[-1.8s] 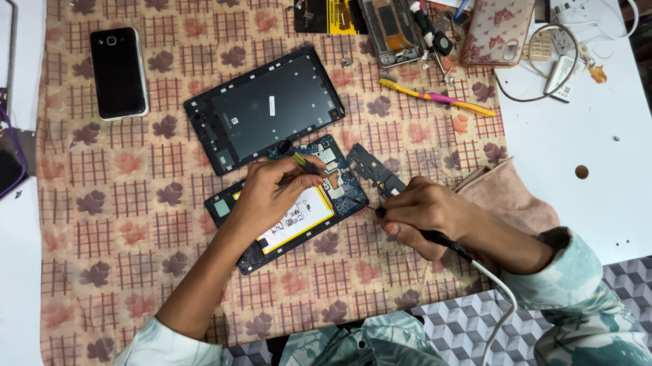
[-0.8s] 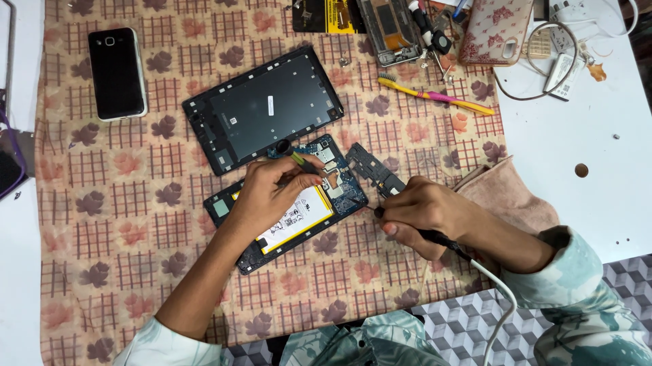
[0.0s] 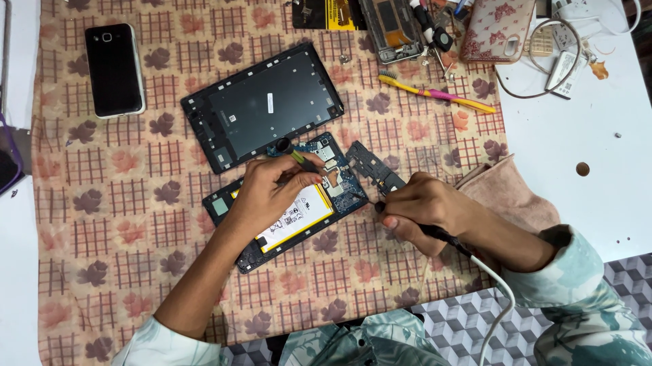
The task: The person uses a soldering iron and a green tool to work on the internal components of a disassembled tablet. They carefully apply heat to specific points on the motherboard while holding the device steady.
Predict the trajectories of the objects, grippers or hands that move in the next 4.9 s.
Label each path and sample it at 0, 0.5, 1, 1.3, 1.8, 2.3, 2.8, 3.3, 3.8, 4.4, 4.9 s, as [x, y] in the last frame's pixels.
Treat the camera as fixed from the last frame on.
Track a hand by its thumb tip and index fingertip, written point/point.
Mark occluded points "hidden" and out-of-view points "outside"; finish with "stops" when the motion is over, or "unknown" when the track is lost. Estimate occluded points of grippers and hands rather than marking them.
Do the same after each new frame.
black soldering iron with white cord: [424, 229] [423, 229] [422, 230] [422, 231] [423, 230] [423, 231] [424, 231] [424, 231] [427, 224] [429, 216] [435, 214]
right hand: [388, 216]/[416, 226] [387, 217]/[419, 226] [388, 220]/[417, 229] [387, 221]/[419, 228] [388, 221]/[420, 228] [389, 218]/[417, 225] [390, 218]/[422, 227] [392, 219]/[424, 224] [398, 213]/[420, 222] [394, 216]/[416, 222] [404, 207]/[414, 218]

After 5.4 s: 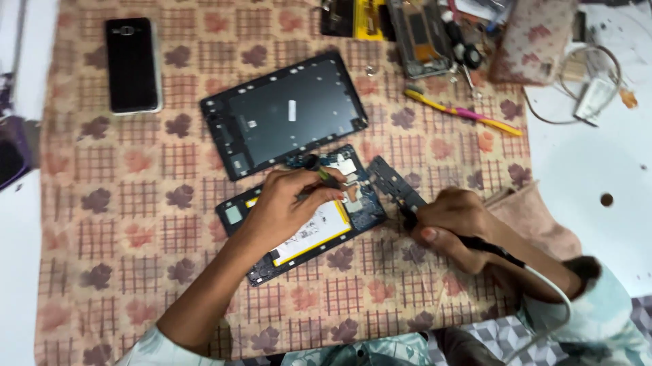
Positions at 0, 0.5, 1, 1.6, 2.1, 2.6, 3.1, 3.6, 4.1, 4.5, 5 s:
black soldering iron with white cord: [461, 239] [462, 233] [463, 235] [463, 234] [470, 224] [467, 222] [462, 231] [464, 233] [454, 237] stops
right hand: [429, 227]/[431, 240] [430, 225]/[448, 236] [434, 224]/[437, 235] [434, 224]/[444, 235] [439, 216]/[449, 230] [438, 215]/[445, 232] [431, 223]/[447, 234] [426, 224]/[439, 238] [424, 231]/[429, 242] stops

